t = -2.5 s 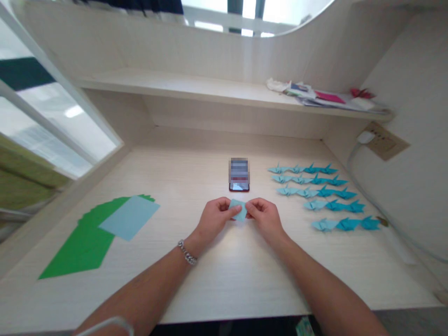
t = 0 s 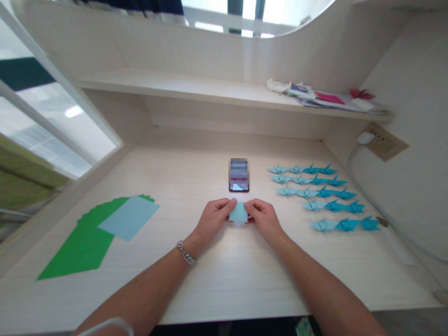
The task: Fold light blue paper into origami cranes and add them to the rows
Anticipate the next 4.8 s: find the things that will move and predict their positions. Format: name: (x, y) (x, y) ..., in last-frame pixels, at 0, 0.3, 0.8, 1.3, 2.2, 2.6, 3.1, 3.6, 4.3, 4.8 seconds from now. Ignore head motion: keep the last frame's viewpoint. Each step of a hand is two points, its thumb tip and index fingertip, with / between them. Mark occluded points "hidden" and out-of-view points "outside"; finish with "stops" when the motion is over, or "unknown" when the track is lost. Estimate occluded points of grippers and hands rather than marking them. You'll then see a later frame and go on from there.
folded light blue origami paper: (239, 213) (240, 212) (239, 213) (238, 219) (238, 220) (239, 222) (239, 219) (237, 221) stops
left hand: (237, 204)/(239, 212) (239, 209)/(238, 200) (238, 207)/(237, 204) (238, 212)/(238, 209) (234, 213)/(237, 212) (237, 216)/(238, 212) (235, 209)/(239, 206) (239, 212)/(237, 208) (239, 212)/(238, 209) (238, 211)/(234, 205)
right hand: (246, 205)/(245, 211) (246, 204)/(244, 210) (244, 207)/(242, 210) (241, 213)/(240, 210) (244, 216)/(241, 211) (241, 216)/(239, 213) (243, 216)/(241, 211) (240, 216)/(240, 213) (238, 217)/(242, 213) (239, 217)/(242, 221)

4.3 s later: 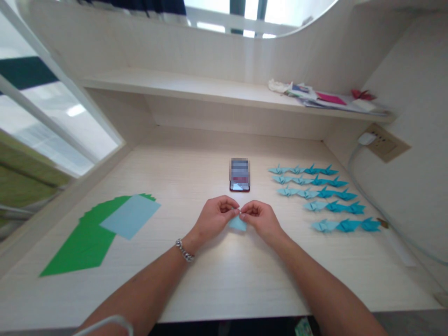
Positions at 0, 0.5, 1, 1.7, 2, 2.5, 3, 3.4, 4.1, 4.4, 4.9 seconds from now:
folded light blue origami paper: (237, 223) (236, 224) (236, 219) (236, 218) (237, 219) (237, 221) (241, 223) (240, 206) (241, 213) stops
left hand: (240, 212)/(239, 209) (239, 211)/(235, 204) (237, 208)/(235, 201) (237, 207)/(235, 200) (237, 209)/(234, 203) (239, 210)/(235, 203) (241, 211)/(240, 204) (245, 215)/(242, 212) (244, 215)/(241, 214) (245, 211)/(242, 209) (242, 208)/(242, 206)
right hand: (239, 216)/(242, 213) (240, 216)/(242, 221) (242, 215)/(243, 219) (244, 214)/(244, 218) (242, 216)/(242, 218) (247, 218)/(245, 221) (242, 215)/(245, 219) (246, 205)/(245, 207) (245, 212)/(247, 211) (245, 210)/(246, 207) (246, 208)/(247, 204)

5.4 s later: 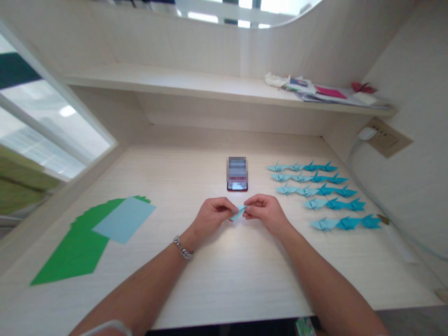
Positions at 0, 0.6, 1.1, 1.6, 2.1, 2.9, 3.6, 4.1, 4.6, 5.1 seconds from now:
right hand: (244, 209)/(245, 205) (246, 211)/(245, 206) (241, 211)/(240, 213) (243, 210)/(242, 211) (240, 210)/(239, 211) (241, 210)/(242, 216) (247, 204)/(247, 208) (243, 214)/(242, 216) (253, 214)/(250, 216) (244, 213)/(244, 215)

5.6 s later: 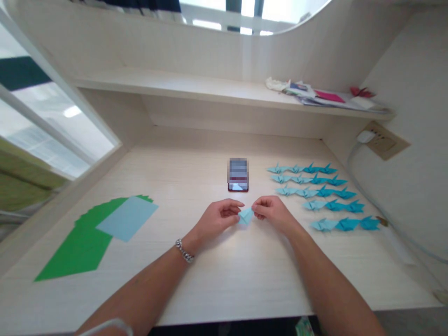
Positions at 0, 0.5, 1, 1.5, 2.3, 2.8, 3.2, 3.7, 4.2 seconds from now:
folded light blue origami paper: (246, 216) (240, 205) (239, 203) (238, 202) (242, 206) (238, 207) stops
left hand: (239, 218)/(245, 209) (237, 206)/(239, 205) (237, 204)/(235, 206) (236, 204)/(230, 206) (241, 207)/(239, 209) (237, 203)/(237, 205) (232, 199)/(236, 200) (236, 204)/(238, 203) (235, 202)/(239, 202)
right hand: (253, 207)/(254, 211) (236, 214)/(244, 199) (244, 202)/(244, 201) (237, 211)/(244, 198) (246, 202)/(246, 203) (246, 204)/(242, 201) (245, 206)/(242, 204) (242, 210)/(236, 207) (238, 214)/(232, 214)

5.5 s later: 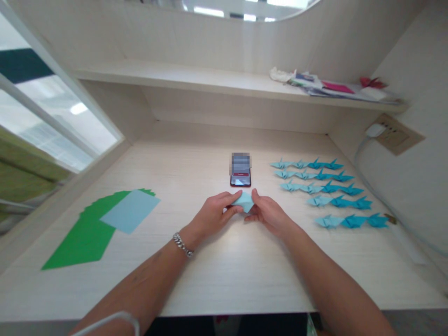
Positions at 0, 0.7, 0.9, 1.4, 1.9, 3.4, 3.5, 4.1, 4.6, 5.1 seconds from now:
folded light blue origami paper: (244, 202) (240, 197) (240, 198) (245, 202) (236, 207) (236, 206) (236, 207) (235, 207) (236, 207) (239, 207)
left hand: (242, 210)/(246, 193) (238, 198)/(242, 202) (235, 194)/(239, 196) (241, 200)/(240, 198) (239, 201)/(241, 196) (240, 205)/(244, 196) (240, 205)/(244, 195) (238, 201)/(241, 194) (238, 202)/(241, 194) (241, 204)/(241, 194)
right hand: (252, 190)/(241, 203) (245, 201)/(244, 200) (246, 201)/(244, 202) (245, 203)/(243, 203) (240, 206)/(241, 202) (240, 206)/(239, 203) (241, 206)/(240, 203) (244, 207)/(242, 204) (242, 204)/(241, 203) (244, 202)/(241, 202)

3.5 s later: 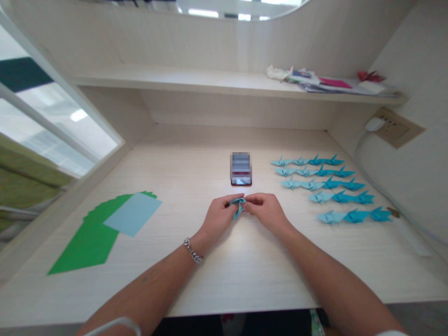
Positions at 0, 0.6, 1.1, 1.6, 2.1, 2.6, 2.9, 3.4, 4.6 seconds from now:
left hand: (242, 204)/(245, 194) (239, 200)/(242, 193) (239, 201)/(242, 193) (243, 203)/(242, 193) (242, 202)/(242, 197) (243, 206)/(242, 197) (245, 206)/(246, 197) (243, 205)/(246, 203) (247, 211)/(248, 212)
right hand: (243, 205)/(241, 202) (245, 206)/(243, 203) (244, 203)/(242, 202) (245, 201)/(242, 201) (243, 203)/(239, 203) (243, 203)/(240, 202) (247, 200)/(242, 201) (245, 201)/(242, 198) (250, 196)/(246, 199)

